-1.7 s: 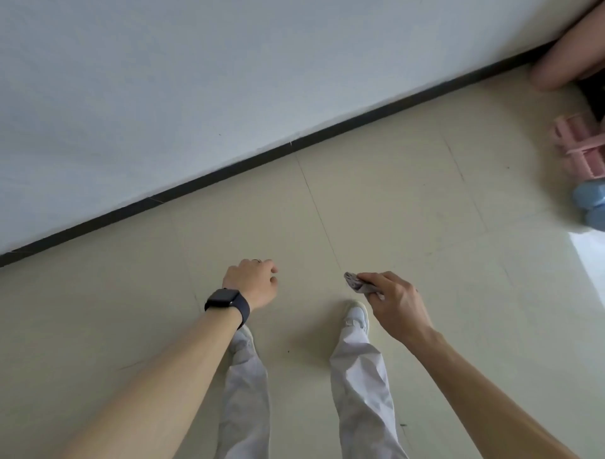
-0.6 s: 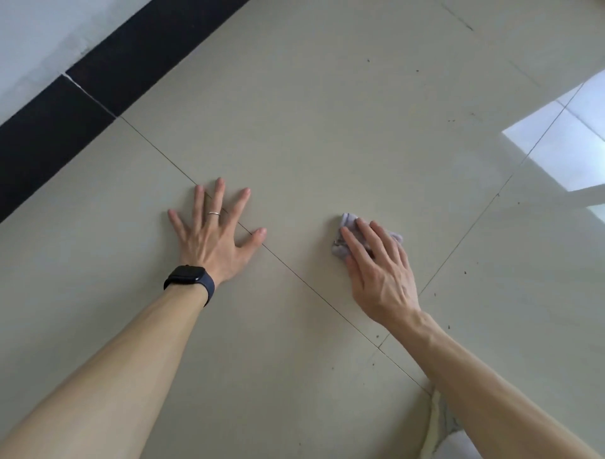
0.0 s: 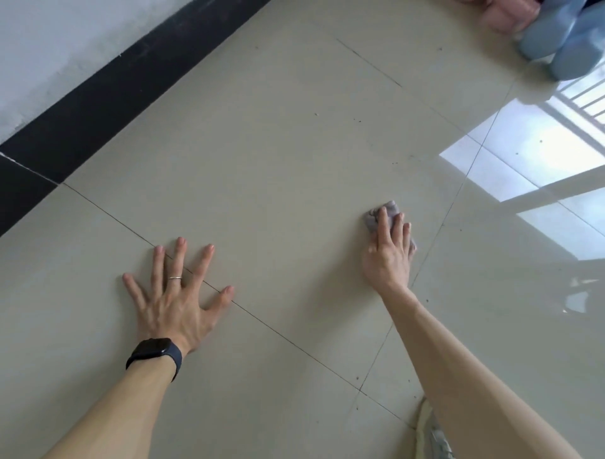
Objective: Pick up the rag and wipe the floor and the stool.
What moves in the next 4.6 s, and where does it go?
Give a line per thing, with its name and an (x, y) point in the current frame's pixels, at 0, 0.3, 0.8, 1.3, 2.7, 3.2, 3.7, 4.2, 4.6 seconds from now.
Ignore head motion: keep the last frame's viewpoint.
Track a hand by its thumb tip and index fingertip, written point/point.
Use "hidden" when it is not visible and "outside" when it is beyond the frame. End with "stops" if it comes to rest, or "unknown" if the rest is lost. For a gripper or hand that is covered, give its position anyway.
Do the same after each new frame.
small grey rag: (386, 221) (348, 231) (333, 195) (267, 141) (234, 270) (269, 367) (239, 449) (151, 447) (144, 296)
left hand: (226, 288)/(204, 247) (227, 288)/(206, 247) (177, 243)/(153, 204) (176, 245)/(151, 203) (175, 241)/(153, 201) (231, 314)/(216, 274) (235, 360)/(233, 320) (51, 401)/(20, 361) (52, 401)/(21, 361)
right hand: (377, 243)/(385, 209) (364, 250)/(348, 222) (347, 215)/(332, 186) (286, 157)/(265, 132) (271, 278)/(225, 270) (301, 387)/(261, 370) outside/(229, 456) outside (148, 325)/(137, 293)

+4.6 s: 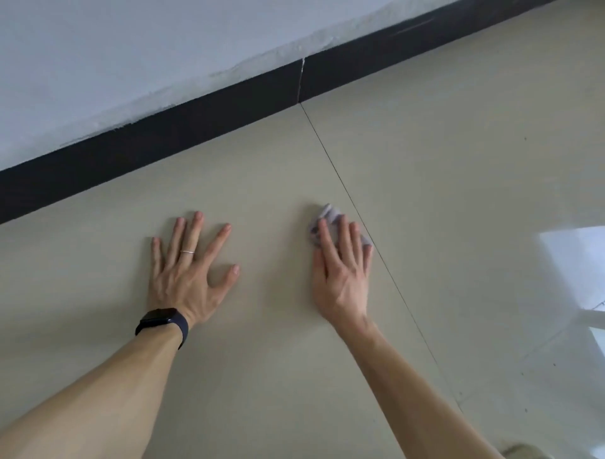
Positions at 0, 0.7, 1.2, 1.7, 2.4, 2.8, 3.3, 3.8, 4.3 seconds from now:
small grey rag: (330, 226) (306, 131) (249, 178) (281, 244) (404, 295) (353, 381) (305, 397) (326, 291) (328, 286)
left hand: (232, 268)/(222, 227) (232, 267)/(222, 225) (233, 268)/(222, 225) (232, 269)/(224, 226) (247, 306)/(235, 265) (269, 359)/(265, 316) (269, 363)/(266, 315) (219, 368)/(249, 316) (151, 416)/(148, 359)
right hand: (322, 250)/(325, 220) (319, 154)/(306, 123) (280, 194)/(247, 170) (296, 265)/(277, 241) (393, 320)/(403, 295) (352, 414)/(353, 379) (299, 435)/(302, 391) (321, 322)/(327, 283) (323, 318)/(330, 279)

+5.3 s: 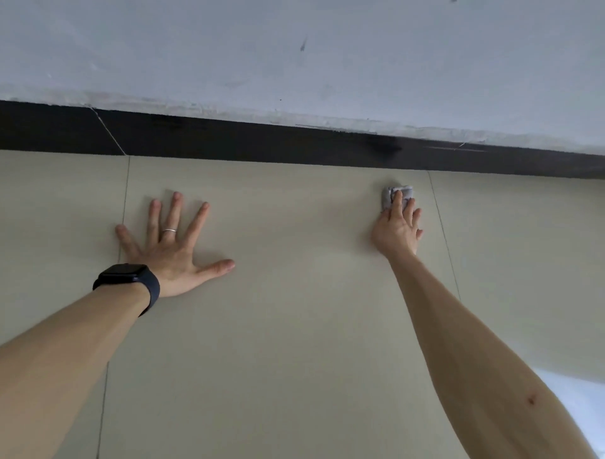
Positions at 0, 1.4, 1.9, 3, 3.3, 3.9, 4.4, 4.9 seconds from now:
small grey rag: (397, 198) (323, 379) outside (271, 301) (149, 329) (238, 196) (74, 222) (54, 377)
left hand: (235, 263)/(204, 204) (264, 385)/(272, 340) (256, 425)/(261, 375) (81, 397)/(97, 344) (46, 330)/(68, 280) (46, 222)/(44, 177) (38, 222)/(52, 184) (39, 224)/(53, 186)
right hand: (389, 212)/(401, 193) (326, 413)/(328, 373) outside (261, 331)/(276, 293) (163, 357)/(156, 311) (229, 216)/(249, 189) (80, 252)/(83, 214) (36, 433)/(63, 371)

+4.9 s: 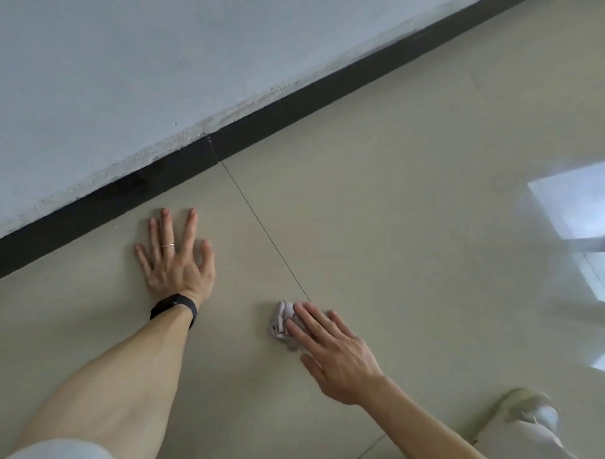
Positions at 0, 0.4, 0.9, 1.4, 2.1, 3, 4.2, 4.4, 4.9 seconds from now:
small grey rag: (289, 324) (393, 298) (435, 365) (311, 276) (245, 231) (99, 294) (227, 248) (228, 249) (225, 264)
left hand: (203, 245)/(188, 214) (205, 242)/(190, 213) (303, 376)/(307, 341) (183, 395)/(173, 360) (73, 351)/(36, 326) (64, 335)/(27, 314) (138, 414)/(96, 370) outside/(122, 414) outside/(118, 410)
right hand: (305, 352)/(292, 318) (368, 325)/(398, 298) (407, 385)/(440, 364) (302, 304)/(317, 271) (235, 256)/(251, 223) (128, 310)/(108, 281) (231, 283)/(237, 242) (228, 285)/(236, 242) (229, 293)/(231, 257)

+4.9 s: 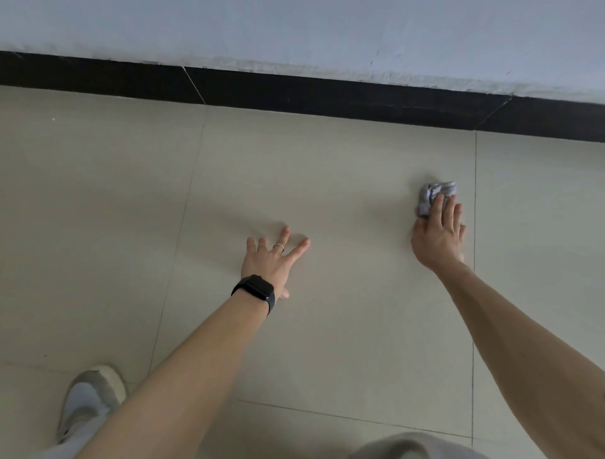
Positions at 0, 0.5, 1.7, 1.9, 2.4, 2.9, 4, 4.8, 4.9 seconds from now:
small grey rag: (436, 198) (380, 230) (361, 341) (230, 281) (235, 221) (251, 150) (222, 248) (276, 325) (186, 344)
left hand: (286, 290)/(304, 235) (269, 242)/(283, 216) (257, 243)/(274, 217) (256, 245)/(274, 219) (227, 179)/(232, 149) (226, 178)/(232, 149) (224, 175)/(230, 147) (192, 269)/(198, 240) (193, 268)/(199, 239)
right hand: (423, 220)/(441, 197) (360, 254)/(385, 233) (334, 346)/(368, 350) (215, 305)/(237, 280) (228, 248)/(240, 219) (250, 171)/(258, 143) (237, 267)/(229, 240) (245, 344)/(280, 332) (169, 378)/(189, 344)

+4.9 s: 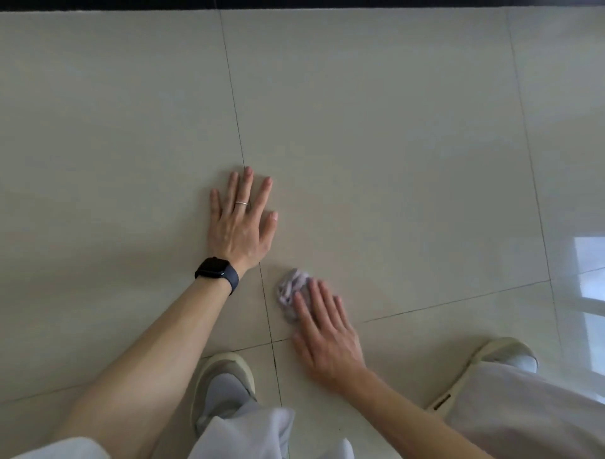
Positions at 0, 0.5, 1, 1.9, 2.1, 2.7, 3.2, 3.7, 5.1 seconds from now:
small grey rag: (296, 292) (244, 240) (218, 154) (231, 34) (236, 72) (195, 60) (196, 61) (191, 47) outside
left hand: (271, 215)/(264, 182) (214, 240)/(205, 208) (128, 151)/(100, 118) (118, 135)/(92, 101) (121, 137)/(94, 101) (120, 156)/(94, 112) (110, 256)/(101, 193) (38, 202)/(31, 166) outside
right hand: (294, 329)/(300, 291) (252, 277)/(253, 235) (217, 197)/(226, 150) (231, 64)/(248, 28) (224, 109)/(246, 75) (209, 86)/(209, 56) (204, 90)/(212, 53) (175, 74)/(209, 48) outside

